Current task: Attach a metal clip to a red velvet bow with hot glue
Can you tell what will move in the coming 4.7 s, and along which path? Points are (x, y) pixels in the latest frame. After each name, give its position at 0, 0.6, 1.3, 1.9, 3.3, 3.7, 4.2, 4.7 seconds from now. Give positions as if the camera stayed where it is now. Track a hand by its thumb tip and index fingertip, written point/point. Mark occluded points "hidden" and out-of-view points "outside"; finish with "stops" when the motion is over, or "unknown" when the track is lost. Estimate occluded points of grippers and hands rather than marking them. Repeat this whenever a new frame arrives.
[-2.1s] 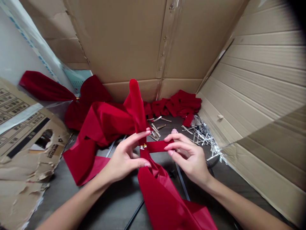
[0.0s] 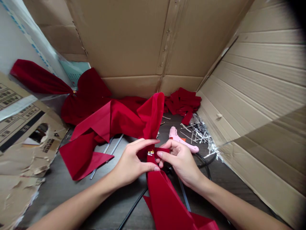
red velvet bow: (151, 157) (153, 160) (155, 160) (160, 156) (162, 149) (165, 150) stops
small red velvet strip: (161, 152) (159, 154) (155, 157) (152, 153) (153, 151) (156, 152) stops
left hand: (163, 170)/(160, 142) (163, 172)/(160, 145) (165, 175)/(165, 149) (167, 166)/(146, 144) (170, 165)/(164, 157) (165, 158)/(167, 158) (163, 157)/(157, 161) (166, 159)/(160, 156)
right hand: (157, 152)/(163, 151) (158, 154)/(161, 152) (153, 157)/(158, 152) (158, 152)/(167, 142) (160, 152)/(162, 151) (163, 152)/(167, 158) (162, 153)/(165, 156) (162, 152)/(163, 151)

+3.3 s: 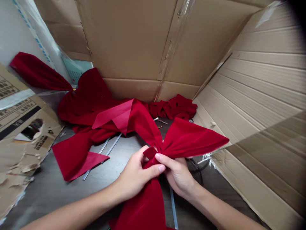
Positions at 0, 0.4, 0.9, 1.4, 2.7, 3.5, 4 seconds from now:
red velvet bow: (159, 152) (162, 153) (162, 153) (164, 153) (162, 151) (153, 149) (151, 152)
small red velvet strip: (150, 153) (153, 155) (153, 155) (153, 155) (159, 156) (149, 153) (150, 154)
left hand: (166, 168)/(161, 160) (162, 161)/(164, 161) (160, 160)/(153, 163) (163, 162)/(157, 159) (158, 167)/(159, 166) (154, 156)/(154, 153) (156, 158)/(150, 153)
right hand: (157, 154)/(159, 154) (160, 155)/(163, 161) (159, 156)/(162, 159) (159, 155)/(160, 154) (159, 155)/(158, 149) (154, 154)/(155, 157) (155, 155)/(156, 157)

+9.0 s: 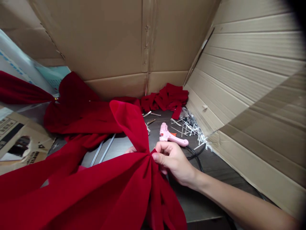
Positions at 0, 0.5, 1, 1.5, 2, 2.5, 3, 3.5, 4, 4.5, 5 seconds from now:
small red velvet strip: (153, 155) (154, 154) (152, 158) (152, 161) (151, 159) (148, 158) stops
right hand: (150, 154)/(159, 158) (150, 149)/(161, 154) (153, 154)/(161, 161) (152, 153)/(158, 155) (149, 152)/(157, 153) (148, 153)/(155, 155) (149, 150)/(155, 164) (147, 156)/(155, 165) (150, 151)/(155, 159) stops

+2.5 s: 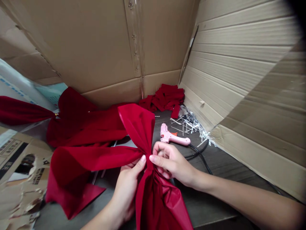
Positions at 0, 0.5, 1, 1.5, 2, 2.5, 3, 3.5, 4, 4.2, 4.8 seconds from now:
small red velvet strip: (150, 163) (150, 160) (150, 163) (150, 162) (150, 164) (149, 162) (149, 158) (144, 158) (139, 158) stops
left hand: (150, 156)/(157, 158) (159, 165)/(165, 166) (159, 167)/(163, 170) (153, 159)/(157, 161) (152, 162)/(157, 160) (152, 161)/(156, 157) (149, 156)/(152, 159) (156, 167)/(155, 157) (152, 163)/(151, 157) (152, 160)/(150, 158) (153, 160)/(149, 159)
right hand: (148, 158)/(156, 159) (150, 155)/(158, 168) (149, 162)/(158, 169) (151, 156)/(157, 164) (150, 158)/(157, 164) (151, 160)/(156, 163) (152, 160)/(156, 157) (151, 167)/(155, 152) (154, 170)/(155, 162) (155, 169)/(154, 166) (152, 158)/(155, 154)

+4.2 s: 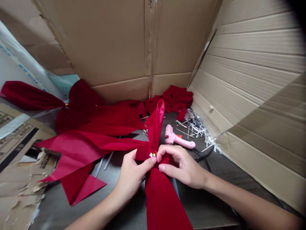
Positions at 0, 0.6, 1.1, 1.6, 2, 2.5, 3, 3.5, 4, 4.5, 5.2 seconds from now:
small red velvet strip: (143, 154) (144, 155) (144, 156) (144, 157) (145, 159) (145, 159) (144, 157) (144, 157) (146, 160) (150, 159) (150, 157)
left hand: (157, 157)/(155, 155) (159, 157)/(155, 156) (159, 159)/(156, 158) (160, 160)/(157, 159) (162, 166)/(159, 156) (163, 165)/(160, 158) (162, 163)/(160, 159) (160, 160)/(156, 157) (161, 165)/(154, 158) (164, 170)/(159, 157) (164, 168)/(161, 158)
right hand: (159, 166)/(159, 163) (157, 155)/(160, 151) (158, 155)/(161, 153) (159, 156)/(162, 154) (160, 159)/(161, 155) (160, 158)/(161, 154) (158, 156)/(160, 153) (157, 158)/(163, 161) (163, 168)/(163, 164) (156, 161)/(162, 161) (158, 162)/(165, 164)

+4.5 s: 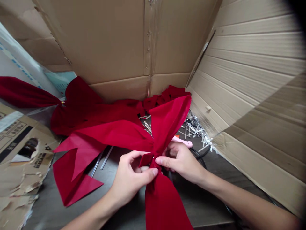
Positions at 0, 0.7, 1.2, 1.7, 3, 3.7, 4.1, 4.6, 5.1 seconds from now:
red velvet bow: (155, 160) (155, 158) (158, 156) (163, 154) (154, 156) (154, 162) (153, 160) (152, 158) (152, 156)
small red velvet strip: (148, 159) (147, 157) (151, 160) (155, 163) (153, 158) (155, 162) (154, 160) (153, 157) (151, 154)
left hand: (162, 170)/(156, 157) (161, 167)/(158, 158) (158, 163)/(157, 165) (159, 164)/(156, 165) (155, 156)/(153, 155) (154, 156)/(155, 169) (155, 156)/(158, 166) (155, 154)/(148, 153) (159, 164)/(148, 152)
right hand: (153, 161)/(159, 160) (155, 161)/(162, 164) (157, 158)/(164, 161) (160, 157)/(166, 162) (154, 157)/(154, 145) (156, 160)/(166, 162) (161, 146)/(163, 157) (156, 160)/(160, 155) (156, 156)/(162, 154)

